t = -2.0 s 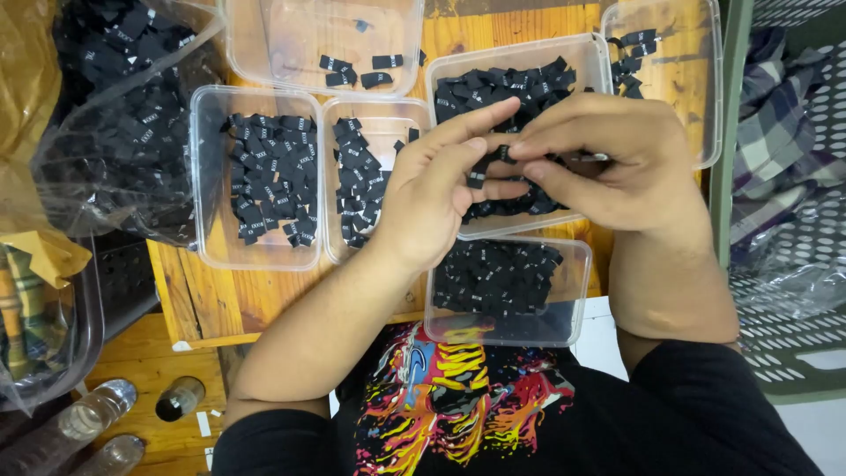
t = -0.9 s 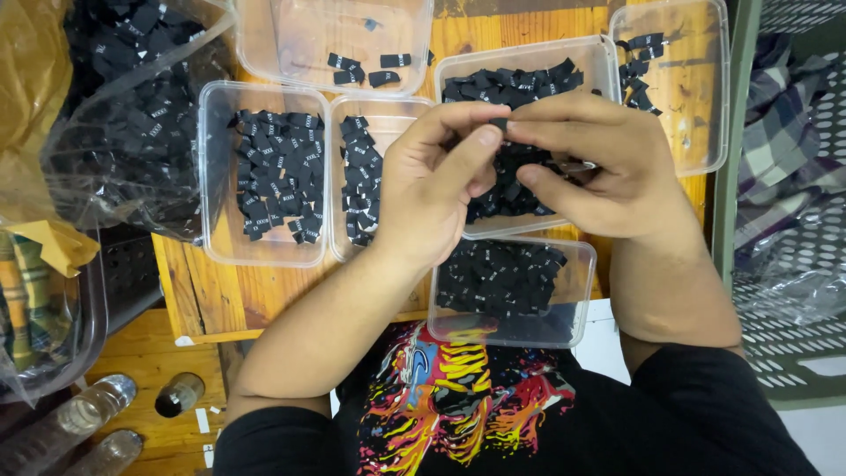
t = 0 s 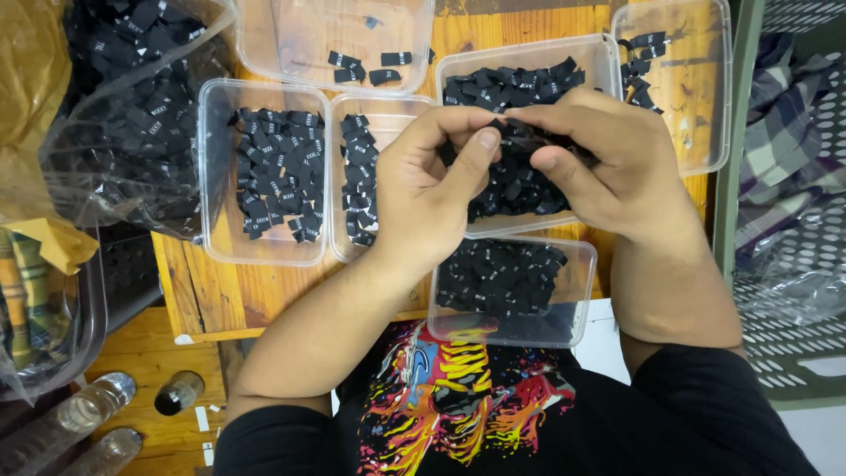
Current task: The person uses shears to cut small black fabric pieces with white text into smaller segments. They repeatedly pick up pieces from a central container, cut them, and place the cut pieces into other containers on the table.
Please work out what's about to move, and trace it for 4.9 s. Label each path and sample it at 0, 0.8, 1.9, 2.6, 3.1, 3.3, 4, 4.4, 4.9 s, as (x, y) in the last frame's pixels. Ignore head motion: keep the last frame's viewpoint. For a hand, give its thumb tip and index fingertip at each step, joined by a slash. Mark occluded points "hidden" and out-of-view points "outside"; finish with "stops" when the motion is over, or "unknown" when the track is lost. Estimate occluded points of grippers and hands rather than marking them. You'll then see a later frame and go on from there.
black fabric label: (500, 128) (512, 130) (511, 131) (517, 134) stops
left hand: (490, 136)/(495, 124) (494, 141)/(498, 130) (493, 139)/(498, 130) (502, 144)/(506, 136) stops

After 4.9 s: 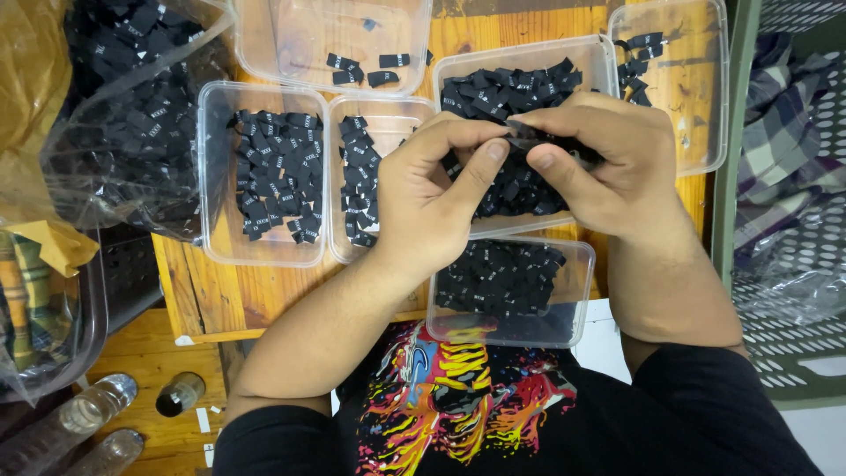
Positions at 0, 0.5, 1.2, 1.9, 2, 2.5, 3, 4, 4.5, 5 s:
black thread snips: (553, 139) (548, 142) (576, 118) (616, 101) (615, 117) (601, 128) (609, 130) (590, 147) (598, 141) (605, 131)
black fabric label: (516, 135) (516, 137) (456, 150) hidden hidden hidden hidden hidden hidden hidden
left hand: (498, 145)/(503, 137) (498, 147)/(502, 143) (450, 155)/(477, 138) (440, 140)/(446, 129) (438, 148)/(437, 134) (422, 128)/(436, 141) (422, 122)/(433, 143) (514, 159)/(511, 159) stops
right hand: (535, 152)/(519, 123) (531, 156)/(516, 126) (563, 119)/(548, 92) (606, 109)/(595, 84) (584, 131)/(588, 97) (598, 139)/(585, 103) (590, 144)/(580, 90) (528, 151)/(529, 134) (544, 140)/(551, 138) (557, 136)/(565, 136)

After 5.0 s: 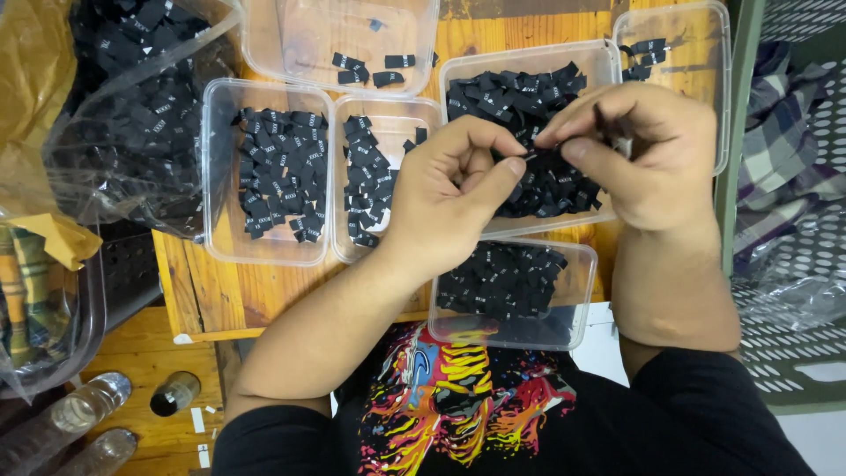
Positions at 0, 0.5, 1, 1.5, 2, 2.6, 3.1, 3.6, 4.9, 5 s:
black thread snips: (612, 134) (601, 139) (601, 143) (595, 144) (588, 153) (569, 168) (648, 127) (608, 128) (617, 151) (613, 154)
black fabric label: (533, 153) (551, 163) (549, 158) (552, 153) (527, 164) hidden hidden hidden hidden hidden
left hand: (517, 161)/(515, 160) (528, 170)/(532, 158) (520, 158)/(527, 152) (522, 164)/(520, 171) (500, 151)/(508, 163) (512, 154)/(515, 167) (464, 171)/(482, 130) (464, 155)/(476, 145) (526, 175)/(530, 151) (524, 175)/(529, 148)
right hand: (563, 137)/(572, 138) (556, 166)/(571, 163) (554, 157)/(576, 159) (554, 150)/(578, 154) (532, 166)/(545, 163) (499, 171)/(516, 180) (627, 140)/(610, 108) (622, 142)/(593, 66) (544, 156)/(556, 121) (540, 163)/(553, 126)

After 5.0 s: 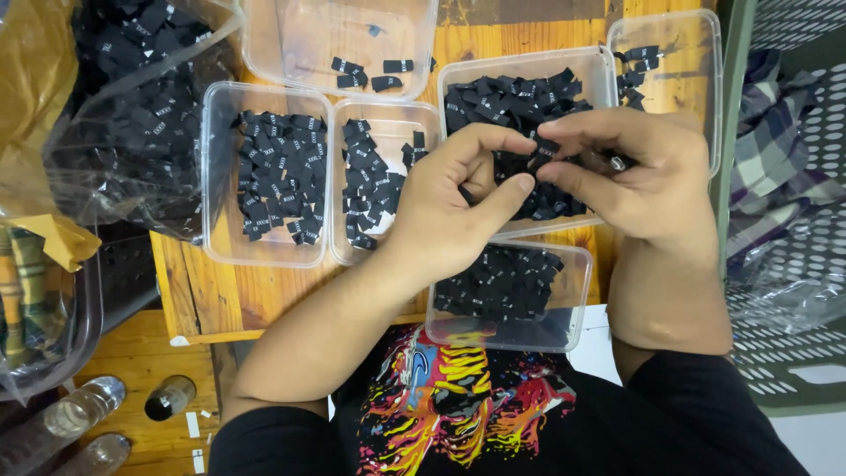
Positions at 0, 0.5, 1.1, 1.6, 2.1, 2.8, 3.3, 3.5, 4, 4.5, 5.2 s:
black thread snips: (609, 157) (595, 168) (609, 149) (615, 163) (606, 156) (621, 160) (635, 135) (607, 128) (584, 130) (606, 168) (603, 168)
black fabric label: (543, 151) (524, 152) hidden hidden hidden hidden hidden hidden hidden hidden hidden
black fabric label: hidden hidden hidden hidden hidden (541, 166) (444, 186) (434, 175) hidden hidden hidden
left hand: (522, 177)/(527, 150) (513, 158)/(515, 157) (451, 147)/(446, 162) (448, 142)/(448, 159) (443, 131)/(445, 162) (536, 185)/(524, 168) (452, 169)/(438, 165) (435, 172)/(427, 166) (441, 168)/(428, 155) (448, 166)/(439, 153) (456, 167)/(447, 159)
right hand: (538, 166)/(551, 129) (532, 178)/(531, 134) (547, 145)/(555, 105) (610, 196)/(596, 93) (603, 171)/(588, 98) (555, 165)/(570, 116) (571, 125)/(583, 91) (554, 123)/(563, 86) (565, 129)/(553, 100) (577, 209)/(588, 124) (586, 189)/(570, 115)

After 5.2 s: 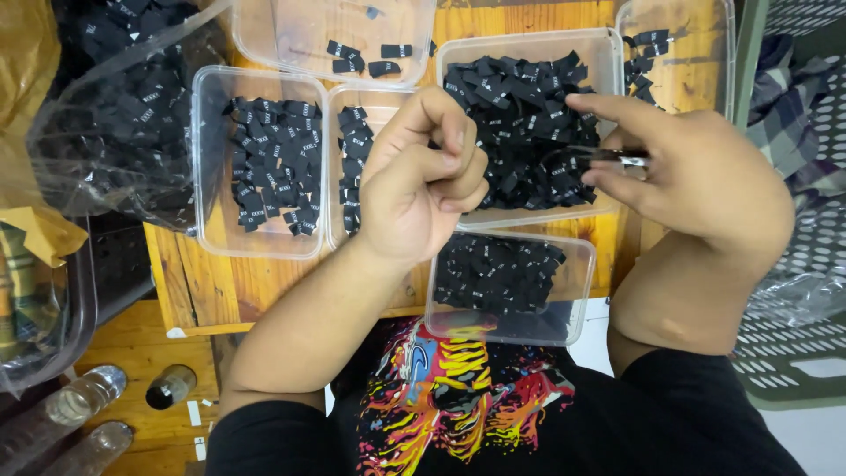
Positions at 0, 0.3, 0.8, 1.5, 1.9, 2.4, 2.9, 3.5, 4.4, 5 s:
black thread snips: (609, 157) (620, 161) (616, 156) (587, 164) (579, 165) (623, 148) (623, 149) (606, 158) (597, 137) (556, 166)
black fabric label: hidden hidden hidden hidden hidden (557, 147) (548, 155) (546, 161) (532, 148) (525, 139)
left hand: (457, 157)/(447, 148) (502, 169)/(512, 159) (547, 175)/(539, 172) (454, 139)/(460, 126) (455, 146)/(480, 119) (482, 157)/(497, 159) (530, 173)/(527, 155) (544, 180)/(546, 166) (522, 167)/(485, 201) (516, 169)/(521, 182)
right hand: (591, 180)/(575, 102) (570, 168)/(556, 117) (548, 162)/(556, 107) (586, 176)/(562, 116) (577, 174)/(547, 117) (566, 147)/(561, 119) (561, 141)/(567, 136) (553, 156)/(553, 156) (549, 133)/(555, 122) (544, 176)/(551, 168)

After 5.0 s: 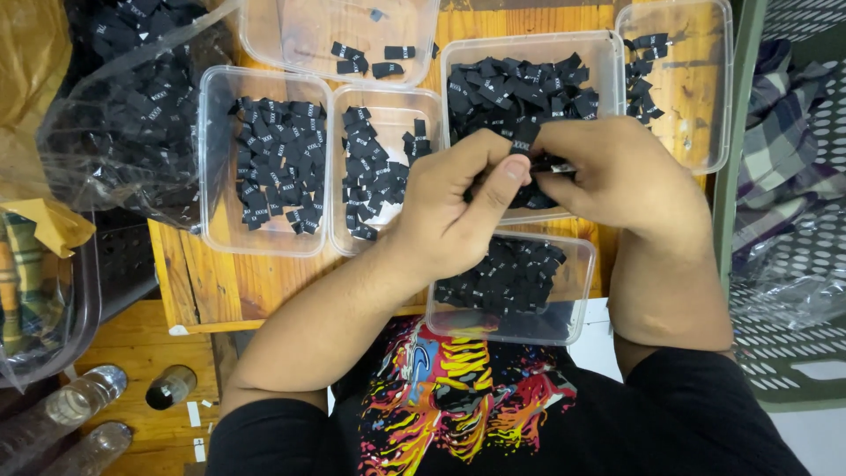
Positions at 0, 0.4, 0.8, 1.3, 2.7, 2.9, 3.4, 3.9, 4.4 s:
black thread snips: (555, 167) (594, 139) (560, 186) (551, 183) (608, 151) (602, 149) (522, 170) (518, 161) (513, 153)
black fabric label: (524, 138) (466, 143) hidden hidden hidden hidden hidden hidden hidden
left hand: (514, 167)/(519, 181) (460, 161)/(436, 181) (463, 163)/(430, 182) (445, 184)/(431, 152) (535, 167)/(536, 157) (510, 146)/(510, 154) (453, 150)/(479, 139) (421, 145)/(427, 141) (419, 132)/(431, 136)
right hand: (543, 177)/(550, 169) (569, 140)/(551, 124) (562, 200)/(516, 170) (541, 197)/(512, 171) (542, 163)/(551, 125) (536, 162)/(543, 112) (531, 185)/(491, 151) (531, 176)/(471, 148) (523, 163)/(506, 132)

